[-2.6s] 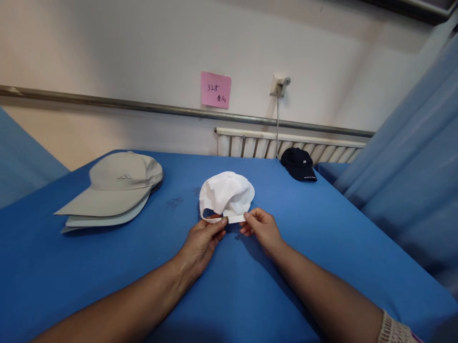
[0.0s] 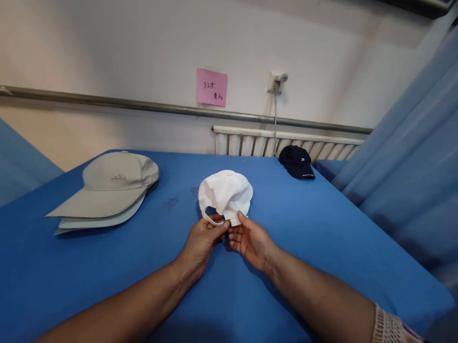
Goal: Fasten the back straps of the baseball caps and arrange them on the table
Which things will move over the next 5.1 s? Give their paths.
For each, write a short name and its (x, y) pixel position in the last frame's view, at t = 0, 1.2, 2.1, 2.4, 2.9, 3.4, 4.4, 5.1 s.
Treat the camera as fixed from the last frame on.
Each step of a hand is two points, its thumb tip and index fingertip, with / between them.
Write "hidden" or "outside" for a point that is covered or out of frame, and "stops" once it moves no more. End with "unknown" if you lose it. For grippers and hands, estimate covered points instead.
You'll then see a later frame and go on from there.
right hand: (238, 212)/(229, 221) (228, 223)/(227, 225) (227, 225)/(227, 227) (227, 228)/(229, 228) (227, 229)/(228, 227) (227, 229)/(227, 227) (228, 230)/(228, 228) (236, 221)/(235, 223)

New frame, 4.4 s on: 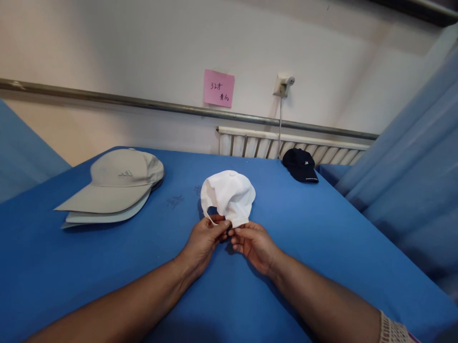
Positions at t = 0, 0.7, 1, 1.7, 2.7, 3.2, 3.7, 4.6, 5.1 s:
left hand: (231, 222)/(224, 219) (230, 224)/(225, 221) (232, 225)/(228, 222) (231, 222)/(228, 223) (231, 222)/(225, 221) (232, 222)/(225, 220) (234, 224)/(228, 220) (212, 209)/(213, 206) (218, 218)/(222, 209)
right hand: (232, 230)/(231, 227) (240, 221)/(239, 223) (241, 217)/(235, 225) (236, 223)/(236, 225) (237, 224)/(238, 224) (241, 217)/(236, 222) (242, 215)/(239, 221) (248, 214)/(252, 217) (250, 213)/(253, 211)

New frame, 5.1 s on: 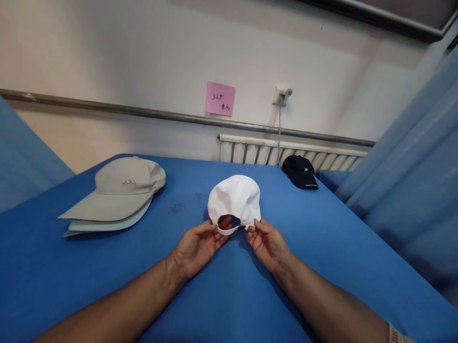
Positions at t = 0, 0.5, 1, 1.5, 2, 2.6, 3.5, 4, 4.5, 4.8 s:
white baseball cap: (235, 200) (228, 201) (220, 207) (236, 196) (230, 196) (230, 196) (227, 198) (224, 197) (233, 197) (241, 208)
left hand: (221, 226)/(225, 216) (231, 229)/(232, 226) (215, 221)/(221, 214) (204, 210)/(204, 203) (203, 209)/(202, 203) (203, 209)/(200, 206) (203, 209)/(201, 207) (196, 206)/(197, 204) (211, 213)/(210, 207) (216, 216)/(217, 208)
right hand: (252, 220)/(255, 218) (243, 229)/(244, 227) (253, 216)/(246, 216) (272, 211)/(272, 201) (264, 215)/(265, 204) (262, 215)/(264, 204) (260, 216)/(260, 207) (261, 215)/(260, 211) (271, 211)/(270, 207) (282, 204)/(281, 202)

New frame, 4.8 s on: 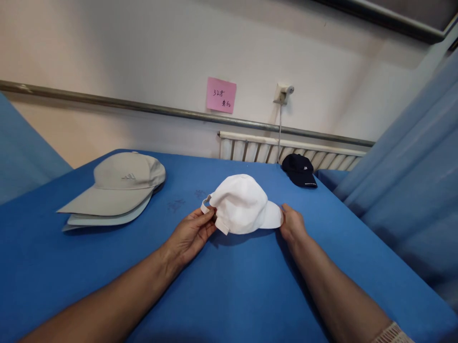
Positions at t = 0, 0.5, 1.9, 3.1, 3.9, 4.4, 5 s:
white baseball cap: (240, 205) (249, 211) (252, 205) (244, 206) (239, 219) (236, 224) (236, 223)
left hand: (216, 212)/(217, 205) (226, 221)/(225, 218) (237, 229)/(235, 227) (214, 215)/(218, 213) (218, 214)/(228, 211) (211, 206)/(214, 207) (217, 215)/(216, 215)
right hand: (281, 202)/(280, 200) (221, 245)/(219, 246) (239, 230)/(239, 225) (261, 205)/(250, 207) (263, 208)/(264, 202) (268, 208)/(266, 201) (259, 226)/(256, 217)

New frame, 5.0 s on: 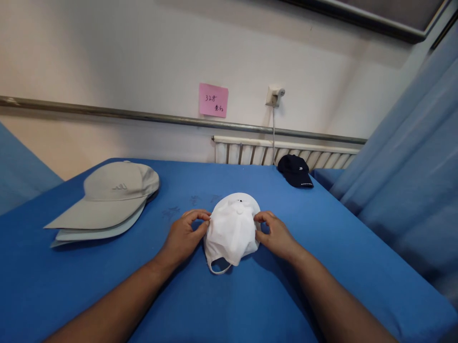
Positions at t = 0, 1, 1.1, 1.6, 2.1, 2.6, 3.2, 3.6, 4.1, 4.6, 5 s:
white baseball cap: (232, 230) (231, 227) (231, 227) (231, 226) (232, 227) (232, 225) (236, 228) (231, 236) (231, 236) (234, 239) (255, 248)
left hand: (212, 222)/(211, 223) (214, 222)/(211, 222) (215, 222)/(212, 223) (215, 222)/(212, 223) (215, 220)/(211, 221) (216, 220)/(211, 221) (214, 218)/(211, 219) (211, 218)/(208, 219) (213, 218)/(210, 219) (209, 220)/(209, 221) (226, 249)/(230, 251)
right hand: (255, 231)/(253, 222) (250, 234)/(248, 229) (250, 235)/(247, 234) (249, 236)/(247, 237) (261, 231)/(258, 233) (249, 235)/(248, 235) (265, 224)/(264, 223) (259, 227)/(256, 219) (258, 225)/(249, 212) (265, 214)/(259, 213) (270, 218)/(268, 220)

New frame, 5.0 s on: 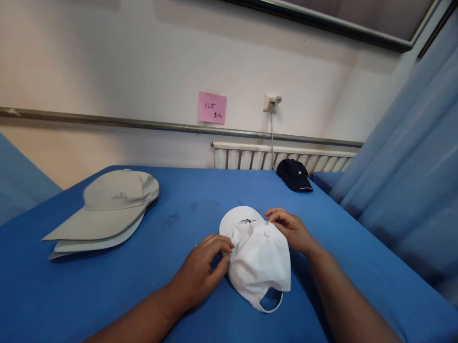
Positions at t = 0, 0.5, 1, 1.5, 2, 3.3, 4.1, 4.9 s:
white baseball cap: (258, 255) (254, 258) (254, 258) (254, 258) (250, 260) (246, 258) (254, 261) (241, 260)
left hand: (228, 257)/(233, 259) (230, 245)/(232, 234) (227, 255)/(238, 234) (234, 245)/(244, 228) (219, 223)/(214, 206) (221, 233)/(223, 210) (228, 252)/(238, 241) (216, 235)/(221, 231)

